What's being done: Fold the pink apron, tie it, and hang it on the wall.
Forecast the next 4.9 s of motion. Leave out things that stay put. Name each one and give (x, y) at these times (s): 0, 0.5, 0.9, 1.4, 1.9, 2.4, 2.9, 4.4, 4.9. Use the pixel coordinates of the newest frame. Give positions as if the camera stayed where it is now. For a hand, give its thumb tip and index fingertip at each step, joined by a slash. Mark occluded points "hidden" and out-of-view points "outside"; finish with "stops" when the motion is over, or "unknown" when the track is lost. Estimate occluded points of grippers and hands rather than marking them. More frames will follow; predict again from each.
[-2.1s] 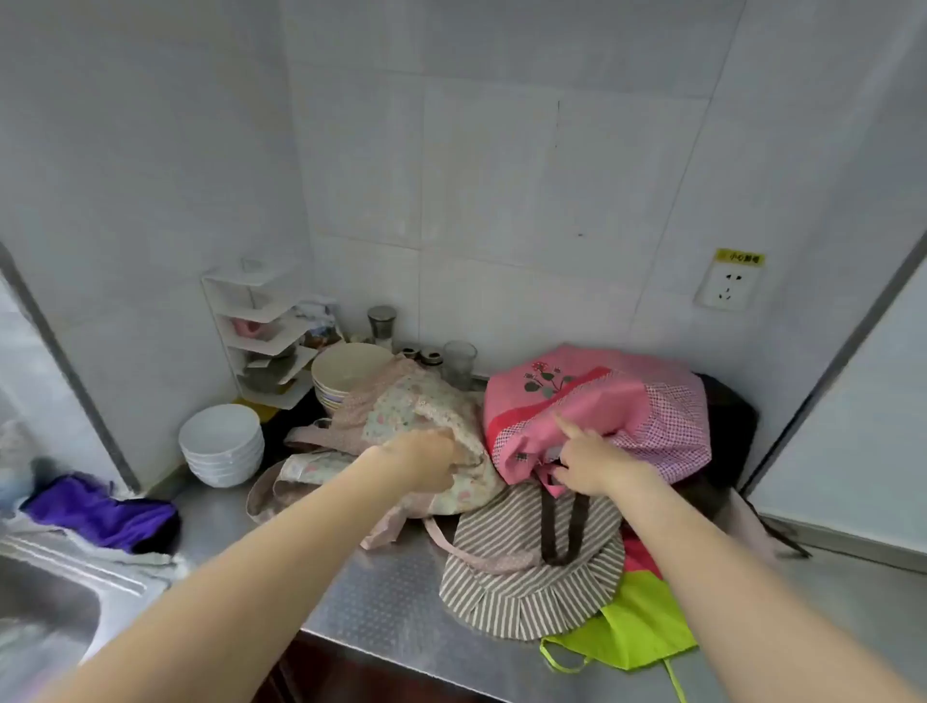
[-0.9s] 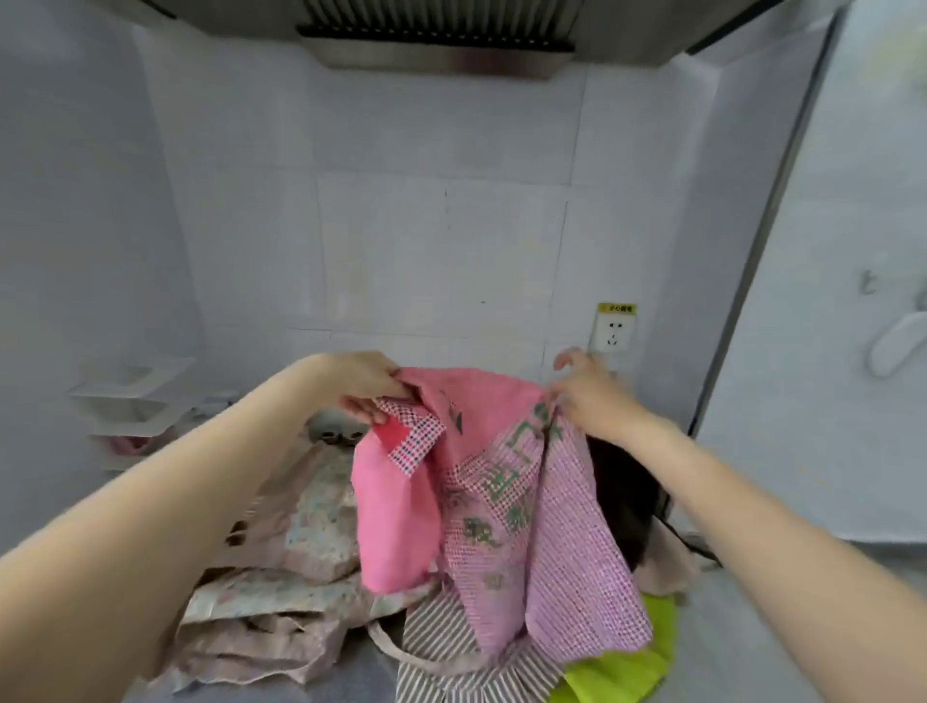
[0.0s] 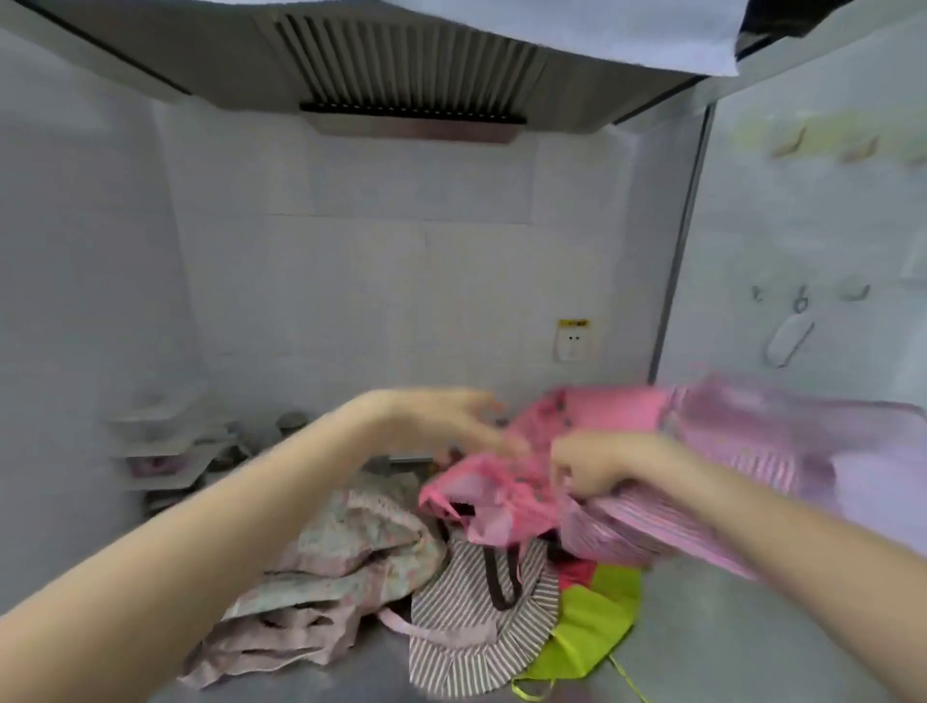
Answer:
pink checkered apron: (666, 471) (581, 453) (454, 533) (491, 486) (534, 473) (528, 480) (518, 503) (590, 488) (564, 426)
left hand: (530, 452)/(513, 412) (439, 403)/(426, 397) (511, 343)/(492, 336) (452, 303)/(449, 331) (520, 392)/(522, 392) (528, 291)/(496, 295) (492, 398)/(497, 390) (541, 295)/(556, 301) (446, 418)/(451, 421)
right hand: (571, 466)/(577, 483) (680, 216)/(705, 241) (479, 353)/(473, 309) (580, 347)/(581, 357) (572, 213)/(564, 212) (503, 345)/(522, 325) (564, 355)/(592, 364) (781, 394)/(778, 380) (462, 348)/(460, 355)

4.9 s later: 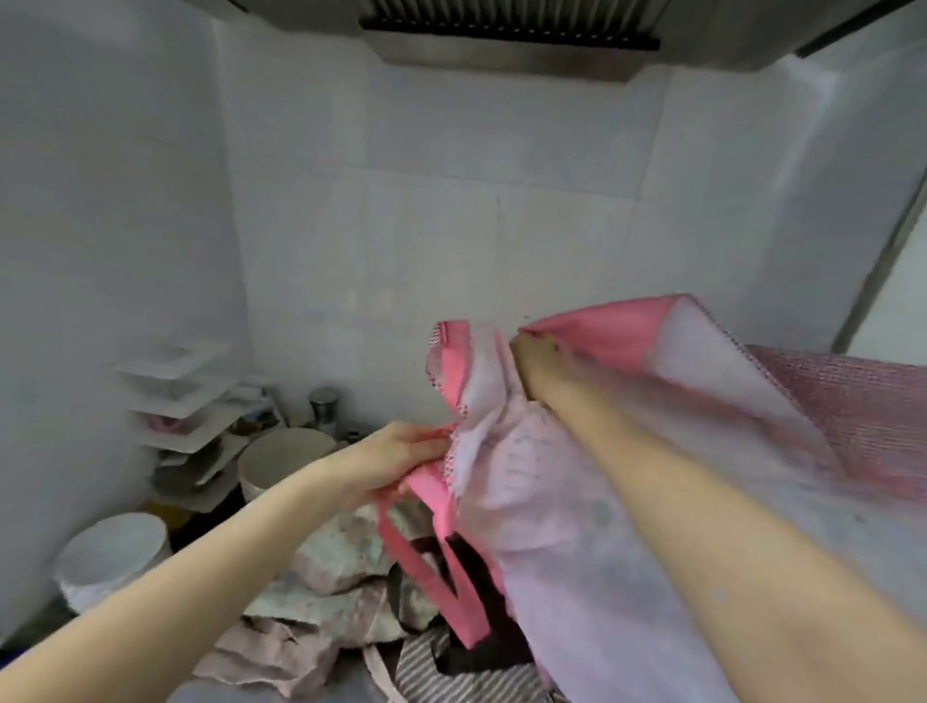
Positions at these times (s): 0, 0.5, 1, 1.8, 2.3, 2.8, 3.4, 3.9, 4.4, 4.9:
pink checkered apron: (637, 500) (528, 615) (543, 668) (522, 685) (531, 687) (509, 632) (509, 586) (507, 655) (505, 690) outside
left hand: (462, 457)/(470, 462) (290, 559)/(294, 552) (429, 645)/(441, 614) (325, 609)/(330, 586) (361, 636)/(371, 639) (435, 516)/(419, 481) (388, 532)/(383, 525) (351, 559)/(346, 552) outside outside
right hand: (512, 355)/(510, 363) (472, 571)/(470, 551) (494, 577)/(496, 594) (566, 542)/(587, 507) (539, 636)/(544, 648) (485, 462)/(478, 459) (453, 426)/(445, 405) (505, 528)/(485, 483) outside outside

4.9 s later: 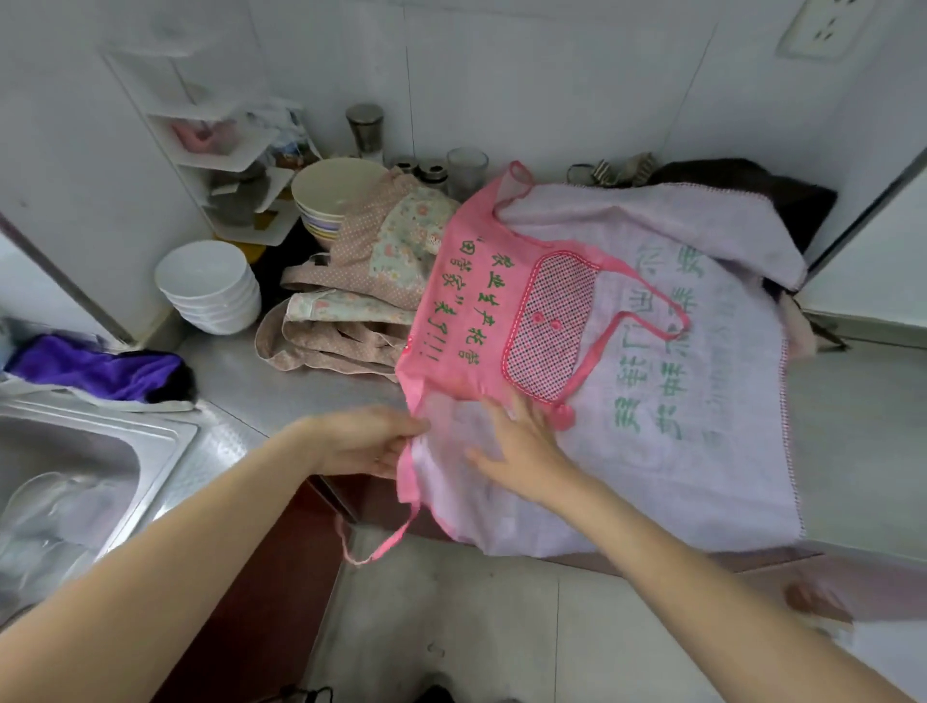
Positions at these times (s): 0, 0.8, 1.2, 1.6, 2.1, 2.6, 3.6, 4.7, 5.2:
pink checkered apron: (601, 370) (611, 340) (607, 319) (598, 316) (606, 317) (600, 312) (586, 381) (582, 320) (572, 380)
left hand: (432, 428)/(432, 451) (435, 279)/(472, 284) (416, 299)/(417, 305) (430, 288)/(428, 307) (454, 342)/(458, 344) (410, 359)/(402, 363) (372, 454)/(372, 460) (469, 377)/(483, 304) (492, 381)/(513, 338)
right hand: (474, 448)/(480, 388) (676, 415)/(678, 425) (676, 314)/(667, 311) (656, 327)/(653, 322) (511, 345)/(499, 299) (506, 302)/(515, 322) (489, 400)/(491, 404) (544, 342)/(556, 286) (553, 403)/(556, 360)

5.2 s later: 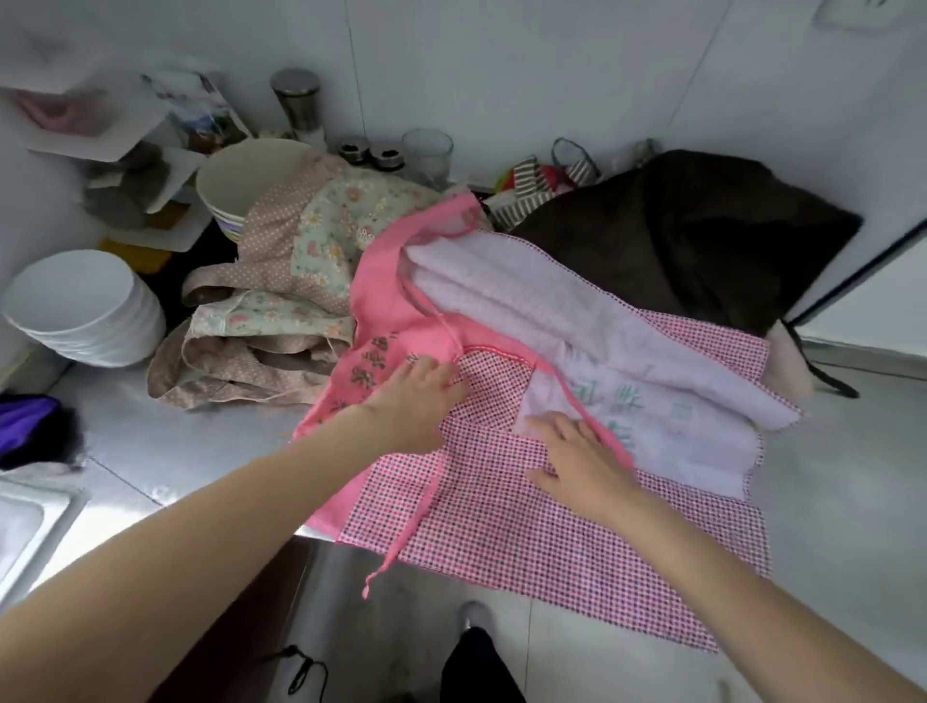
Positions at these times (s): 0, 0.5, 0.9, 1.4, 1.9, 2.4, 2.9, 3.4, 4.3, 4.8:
pink checkered apron: (543, 435) (545, 432) (537, 426) (481, 449) (531, 433) (543, 432) (547, 440) (547, 453) (552, 438) (527, 431)
left hand: (446, 434)/(474, 378) (442, 419)/(462, 426) (376, 477)/(392, 451) (321, 355)/(331, 365) (347, 393)/(356, 366) (457, 272)/(511, 226) (445, 303)/(469, 298) (365, 408)/(384, 385) (393, 284)/(395, 297) (373, 326)/(370, 341)
right hand: (518, 465)/(525, 406) (577, 426)/(575, 400) (448, 490)/(446, 495) (235, 225)/(249, 184) (416, 474)/(390, 437) (584, 314)/(598, 294) (642, 356)/(625, 324) (660, 453)/(643, 408) (576, 305)/(572, 306) (425, 270)/(434, 260)

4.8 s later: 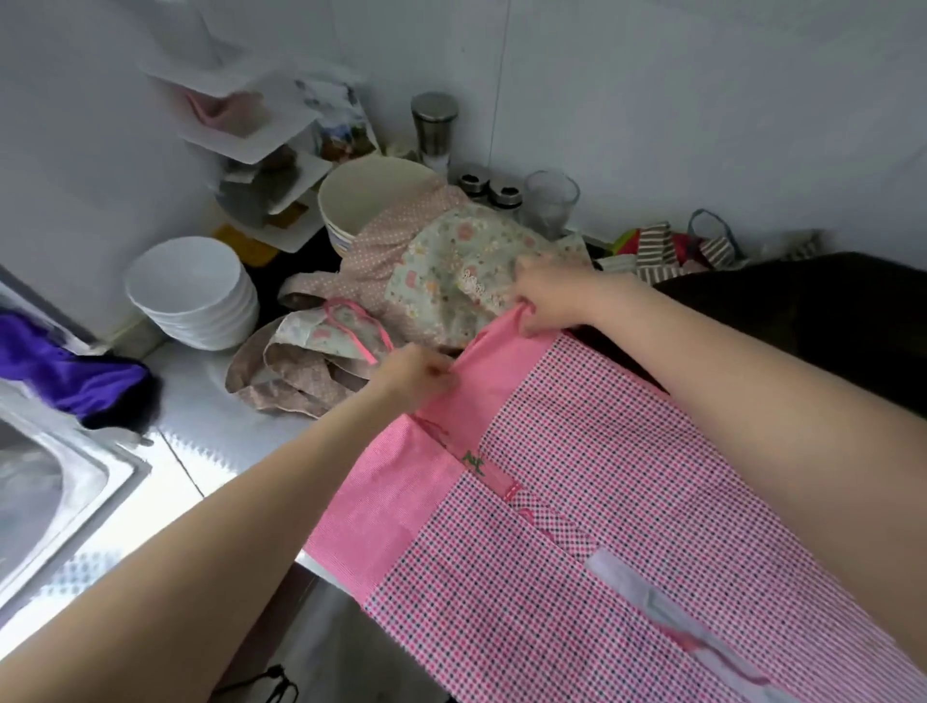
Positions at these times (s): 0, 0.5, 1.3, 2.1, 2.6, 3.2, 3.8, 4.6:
pink checkered apron: (594, 544) (580, 535) (545, 534) (546, 521) (550, 532) (534, 527) (531, 534) (569, 576)
left hand: (451, 374)/(444, 389) (443, 404)/(420, 417) (402, 368)/(405, 379) (431, 272)/(439, 287) (430, 395)/(415, 391) (380, 386)/(387, 382) (419, 303)/(409, 306) (521, 366)/(547, 351)
right hand: (521, 329)/(534, 324) (506, 323)/(521, 310) (468, 328)/(486, 334) (507, 330)/(515, 334) (465, 357)/(437, 363) (435, 329)/(472, 327) (510, 337)/(523, 351) (741, 537)/(721, 508)

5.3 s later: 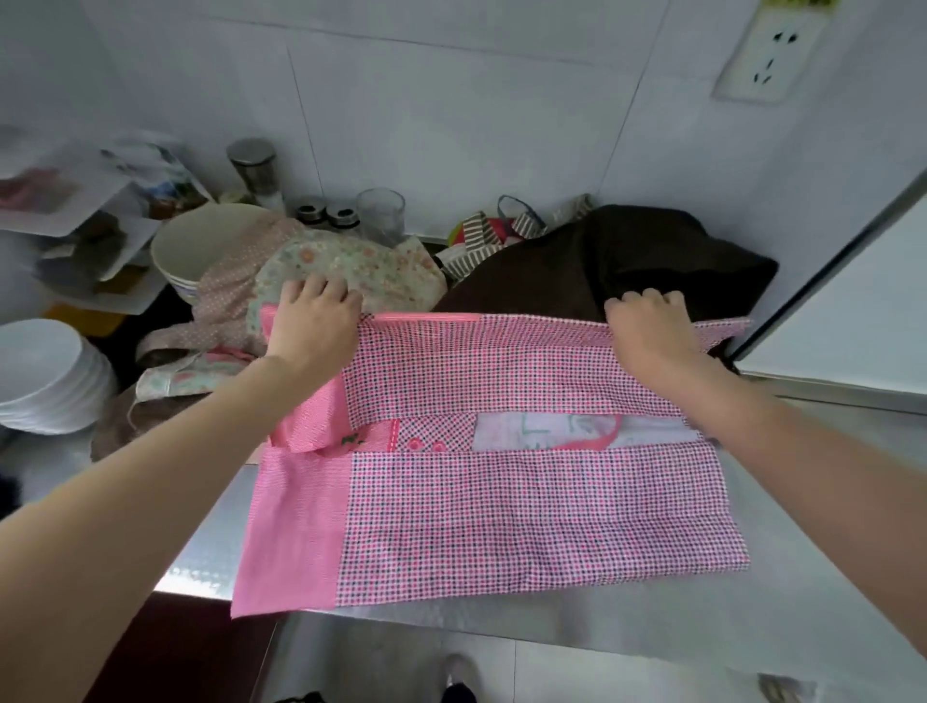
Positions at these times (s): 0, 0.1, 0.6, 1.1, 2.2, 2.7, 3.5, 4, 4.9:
pink checkered apron: (500, 449) (498, 465) (497, 521) (494, 550) (473, 535) (455, 550) (456, 567) (453, 567) (415, 589)
left hand: (339, 323)/(337, 310) (348, 353)/(334, 350) (335, 582)/(343, 547) (311, 498)/(330, 484) (249, 523)/(249, 514) (252, 514)/(264, 524) (280, 510)/(266, 533) (264, 555)/(260, 565) (198, 552)/(189, 572)
right hand: (633, 322)/(618, 311) (638, 351)/(625, 337) (628, 571)/(614, 550) (642, 520)/(626, 503) (266, 559)/(259, 563) (299, 487)/(291, 492) (288, 496)/(282, 500) (298, 512)/(296, 516) (254, 478)/(232, 485)

